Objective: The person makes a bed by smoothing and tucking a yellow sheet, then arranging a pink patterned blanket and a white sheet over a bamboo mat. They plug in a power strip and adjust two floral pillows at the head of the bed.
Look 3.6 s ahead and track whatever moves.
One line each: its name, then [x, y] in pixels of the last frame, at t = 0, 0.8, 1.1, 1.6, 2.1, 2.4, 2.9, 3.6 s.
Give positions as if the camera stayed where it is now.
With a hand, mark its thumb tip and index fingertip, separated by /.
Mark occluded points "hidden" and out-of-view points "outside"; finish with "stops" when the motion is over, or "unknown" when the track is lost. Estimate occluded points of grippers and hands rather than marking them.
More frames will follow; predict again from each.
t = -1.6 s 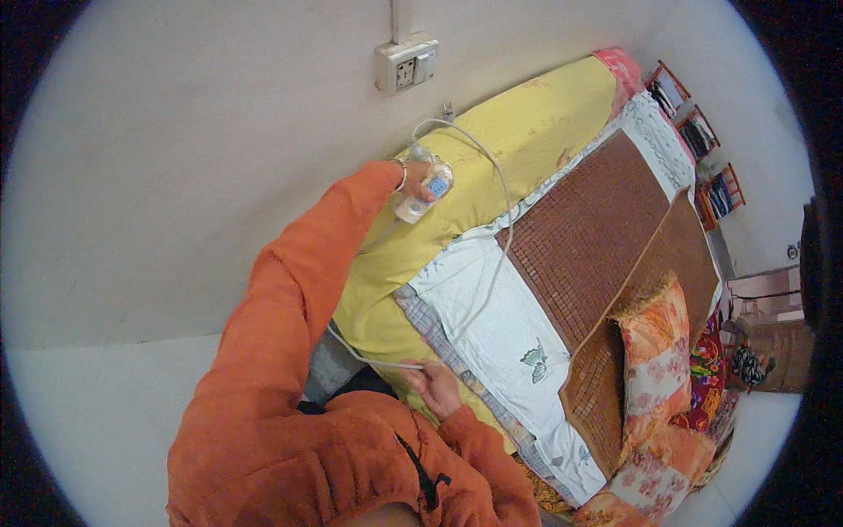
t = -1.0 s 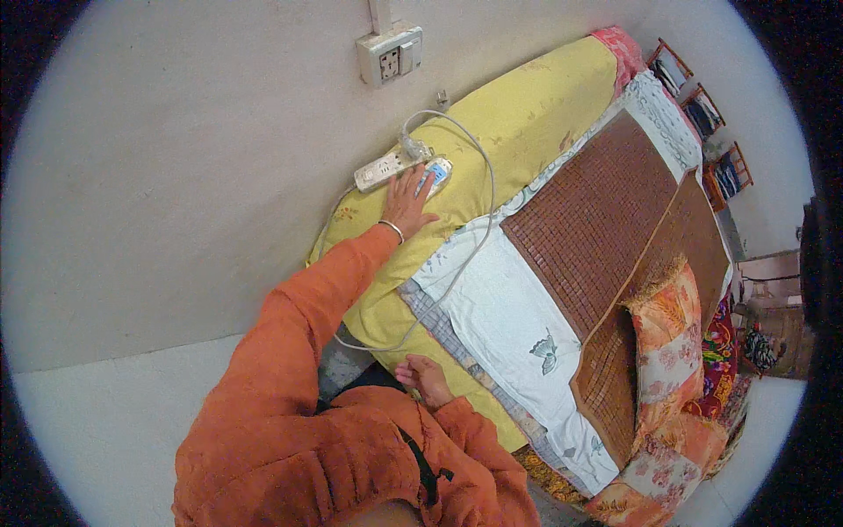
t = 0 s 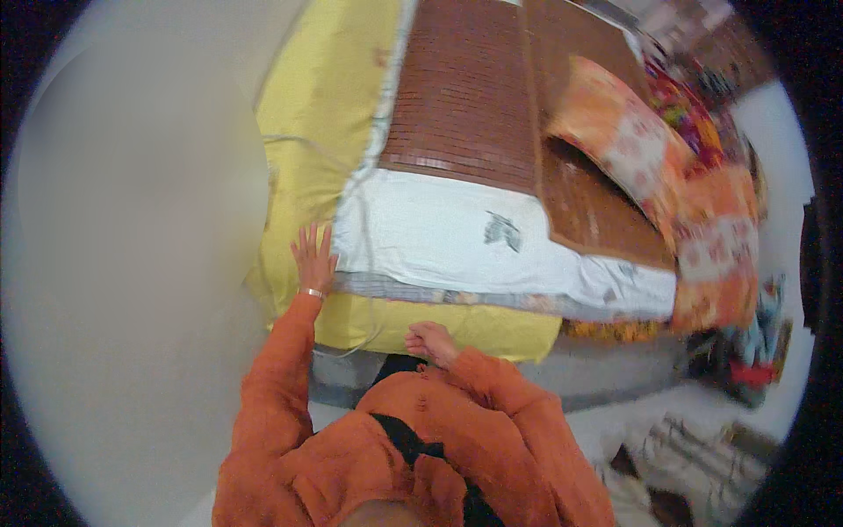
orange floral pillow: [624, 138] [624, 138] [624, 138] [624, 138] [624, 138] [617, 144] [642, 200] [601, 207]
left hand: [333, 255]/[329, 228] [491, 312]/[511, 288] [526, 290]/[545, 272] [518, 285]/[523, 279] [547, 317]/[551, 307] [558, 334]/[562, 323] [589, 248]/[576, 244] [540, 219]/[532, 222]
right hand: [413, 325]/[411, 330] [553, 340]/[547, 339] [589, 356]/[584, 353] [628, 320]/[625, 319] [644, 238]/[647, 232] [650, 216]/[646, 212] [672, 295]/[667, 298] [660, 311]/[658, 304]

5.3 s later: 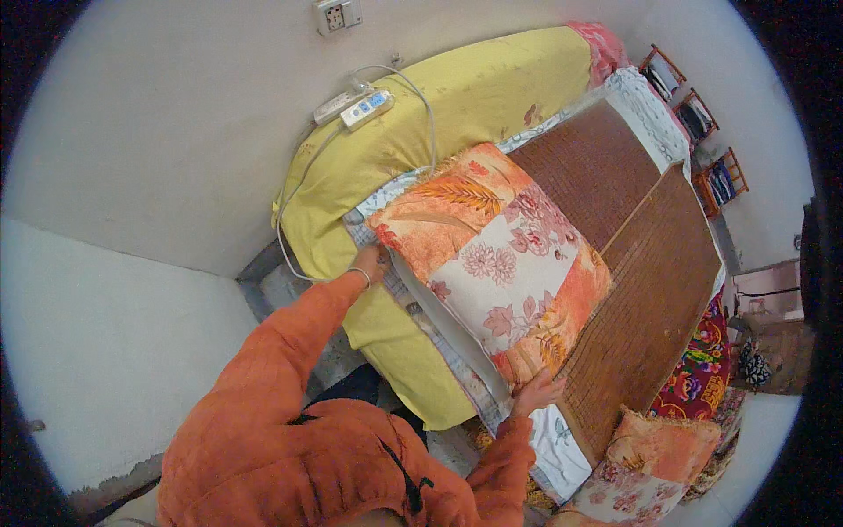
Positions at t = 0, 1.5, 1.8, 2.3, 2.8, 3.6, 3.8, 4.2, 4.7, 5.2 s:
orange floral pillow: [494, 261] [478, 247] [488, 255] [492, 261] stops
orange floral pillow: [639, 481] [639, 481] [639, 481] [639, 481] [639, 481] [639, 481] [639, 481] [639, 481] [620, 464] [632, 476]
left hand: [387, 274]/[387, 256] [360, 202]/[360, 184] [382, 222]/[388, 200] [430, 291]/[452, 263] [422, 307]/[429, 260] [465, 352]/[477, 320] [464, 356]/[481, 334] [484, 397]/[484, 373] [562, 470]/[569, 457] [590, 466]/[581, 467]
right hand: [540, 368]/[559, 376] [427, 306]/[460, 281] [457, 334]/[496, 319] [451, 364]/[480, 349] [486, 457]/[493, 448] outside outside outside outside outside

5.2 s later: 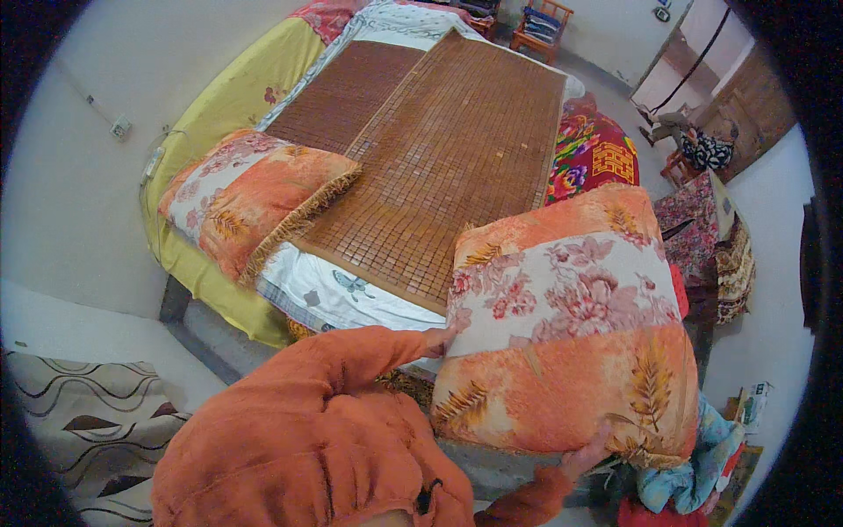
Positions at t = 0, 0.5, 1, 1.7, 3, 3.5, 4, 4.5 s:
orange floral pillow: [566, 323] [578, 292] [527, 153] [381, 266] stops
left hand: [460, 327]/[463, 338] [421, 295]/[448, 305] [323, 257]/[363, 253] [322, 328]/[325, 330] [335, 354]/[371, 313] [341, 349]/[372, 309] [340, 347]/[368, 306] [340, 336]/[359, 302]
right hand: [606, 425]/[609, 414] [521, 415]/[540, 403] [562, 368]/[580, 357] [459, 321]/[486, 318] [434, 379]/[433, 378] [428, 381]/[422, 382] [419, 412]/[423, 407] [432, 379]/[442, 371]

